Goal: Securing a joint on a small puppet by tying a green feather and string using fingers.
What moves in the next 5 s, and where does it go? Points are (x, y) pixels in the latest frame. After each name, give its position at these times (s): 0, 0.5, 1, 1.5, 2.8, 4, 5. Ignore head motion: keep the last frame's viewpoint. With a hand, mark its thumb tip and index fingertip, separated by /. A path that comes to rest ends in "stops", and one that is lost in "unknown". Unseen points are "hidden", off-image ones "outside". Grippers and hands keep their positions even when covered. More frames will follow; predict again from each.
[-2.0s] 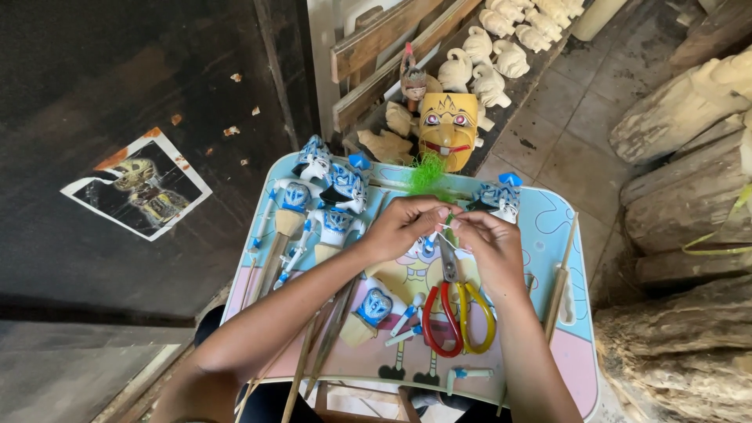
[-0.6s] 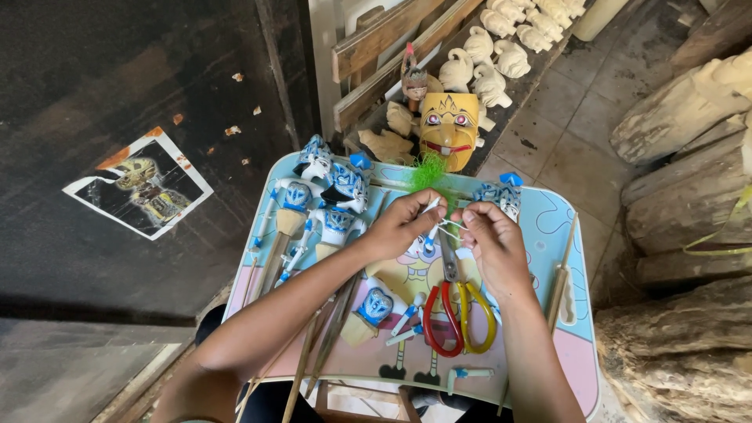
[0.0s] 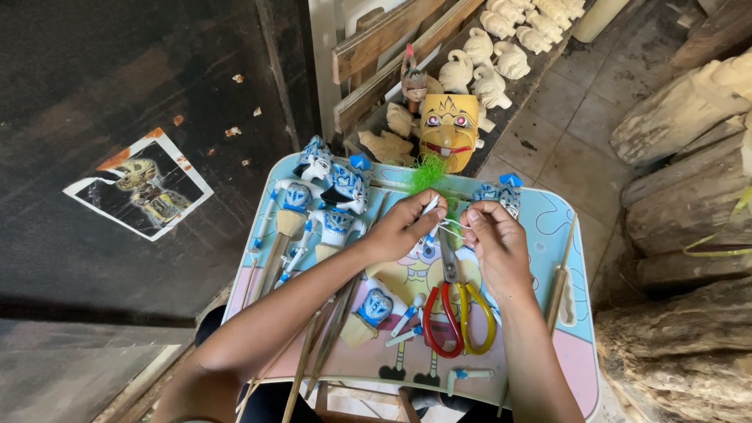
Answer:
white and blue puppet forearm with hand: (430, 241) (431, 241) (430, 240) (429, 234) (429, 236) hidden (474, 239)
white string: (454, 227) (455, 227) (459, 230) (443, 221) (437, 219) (452, 236) (453, 222)
left hand: (443, 211)/(445, 218) (446, 211)/(448, 217) (441, 208)/(445, 214) (435, 198)/(442, 202) (435, 197)/(440, 200) (448, 223)/(441, 193) (449, 219)/(444, 202)
right hand: (473, 212)/(468, 213) (473, 213)/(468, 214) (473, 213)/(477, 212) (437, 232)/(446, 212) (436, 250)/(435, 231) (454, 219)/(462, 213) (445, 220)/(451, 216)

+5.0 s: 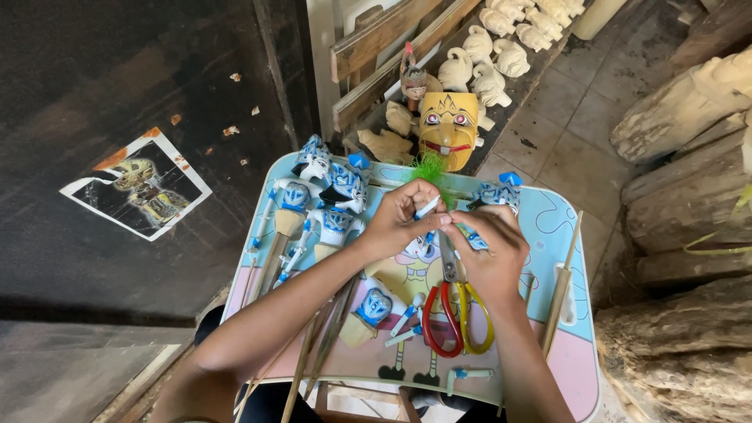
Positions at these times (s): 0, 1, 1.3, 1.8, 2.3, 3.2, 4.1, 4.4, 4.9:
white and blue puppet upper arm: (427, 208) (436, 224) (436, 223) (435, 222) (435, 222) (435, 222) (444, 222) (442, 230) (435, 237)
left hand: (448, 219)/(443, 202) (439, 205)/(446, 215) (442, 207)/(447, 213) (442, 207)/(446, 213) (443, 208)/(446, 213) (441, 208)/(444, 213) (443, 212)/(447, 218) (446, 217)/(460, 206) (444, 212)/(453, 210)
right hand: (444, 220)/(450, 216) (460, 218)/(463, 216) (460, 215)/(463, 216) (458, 214)/(462, 219) (460, 217)/(460, 221) (456, 217)/(453, 215) (453, 224)/(457, 216) (455, 220)/(459, 212) (450, 219)/(453, 214)

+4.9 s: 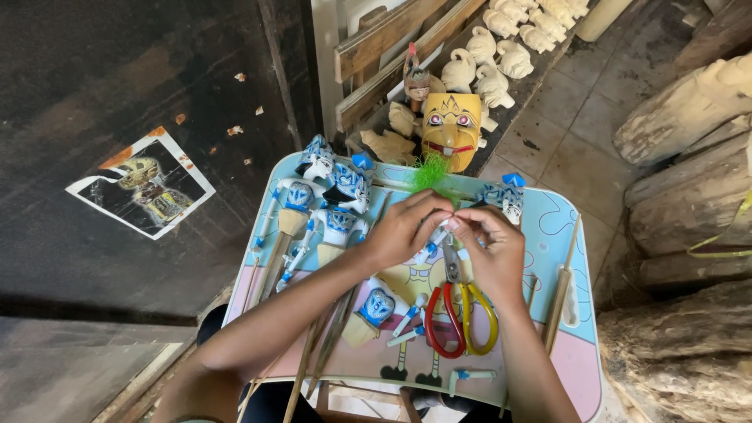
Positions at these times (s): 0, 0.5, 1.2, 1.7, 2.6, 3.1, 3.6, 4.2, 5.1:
white and blue puppet upper arm: (438, 237) (441, 237) (444, 249) (443, 257) (453, 245) (439, 227) (452, 227) (452, 233) hidden
white and blue puppet forearm with hand: hidden hidden hidden hidden hidden (469, 246) (457, 237) (466, 240) (484, 211)
white string: (451, 220) (439, 207) (430, 216) (425, 215) (448, 216) (444, 209) (450, 206) (452, 207) (440, 219)
left hand: (448, 212)/(456, 210) (422, 182)/(430, 190) (399, 163)/(405, 167) (390, 158)/(399, 163) (448, 229)/(444, 220) (448, 215)/(446, 211) (450, 213)/(452, 210) (450, 211)/(454, 213) (450, 225)/(449, 216)
right hand: (453, 219)/(456, 214) (452, 223)/(451, 218) (446, 237)/(442, 223) (443, 243)/(439, 231) (465, 219)/(454, 209) (436, 239)/(455, 216) (464, 223)/(480, 189) (472, 227)/(460, 213) (465, 218)/(461, 197)

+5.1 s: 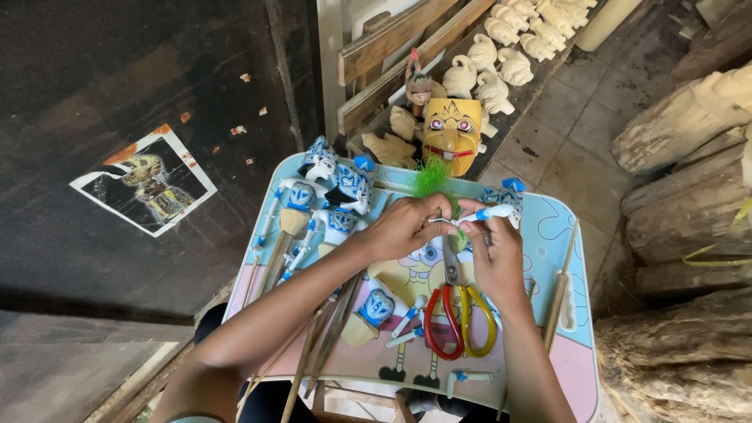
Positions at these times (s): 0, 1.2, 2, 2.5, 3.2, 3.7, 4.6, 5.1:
white and blue puppet upper arm: hidden (459, 247) (453, 246) (455, 246) (451, 241) (455, 239) (461, 235) (445, 235)
white and blue puppet forearm with hand: (485, 214) (446, 203) (459, 190) (464, 194) (464, 188) (435, 192) (465, 190) (460, 197)
white string: (442, 221) (429, 218) (439, 218) (440, 223) hidden hidden (467, 225) (458, 235)
left hand: (451, 227)/(451, 218) (454, 226)/(454, 226) (450, 216)/(455, 227) (446, 223)/(455, 227) (449, 220)/(455, 215) (454, 225)/(451, 223) (451, 213)/(458, 191) (450, 221)/(456, 204)
right hand: (466, 221)/(463, 200) (458, 236)/(459, 217) (453, 231)/(458, 215) (454, 224)/(454, 218) (457, 222)/(458, 214) (454, 219)/(455, 217) (469, 219)/(470, 215) (458, 220)/(459, 219)

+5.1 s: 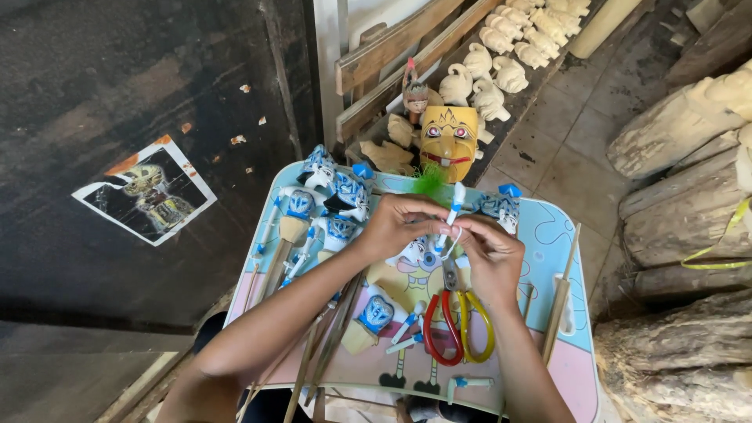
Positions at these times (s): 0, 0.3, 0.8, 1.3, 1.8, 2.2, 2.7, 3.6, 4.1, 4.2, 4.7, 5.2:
white and blue puppet forearm with hand: (456, 203) (454, 208) (454, 202) (451, 200) (445, 206) (454, 204) (465, 208) (469, 192) (460, 195) (463, 196) (450, 197) (440, 190)
left hand: (447, 227)/(453, 211) (450, 230)/(455, 216) (449, 225)/(456, 216) (451, 230)/(447, 227) (454, 233)/(449, 223) (458, 231)/(446, 226) (462, 233)/(457, 218) (452, 222)/(455, 203) (451, 230)/(454, 192) (451, 233)/(454, 203) (448, 227)/(447, 202) (458, 231)/(463, 218)

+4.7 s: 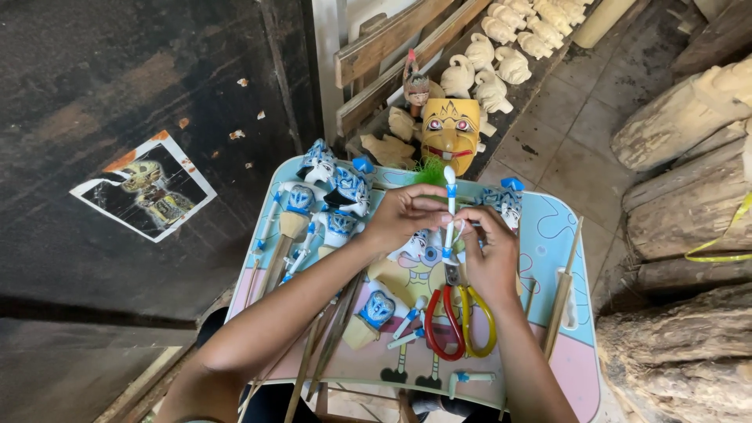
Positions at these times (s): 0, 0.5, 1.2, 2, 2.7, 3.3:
white and blue puppet forearm with hand: (451, 190) (441, 184) (440, 195) (431, 192) stops
left hand: (449, 221)/(449, 196) (459, 225)/(464, 213) (452, 237)/(456, 228) (449, 227)/(455, 223) (446, 230)/(438, 227) (441, 207)/(446, 233)

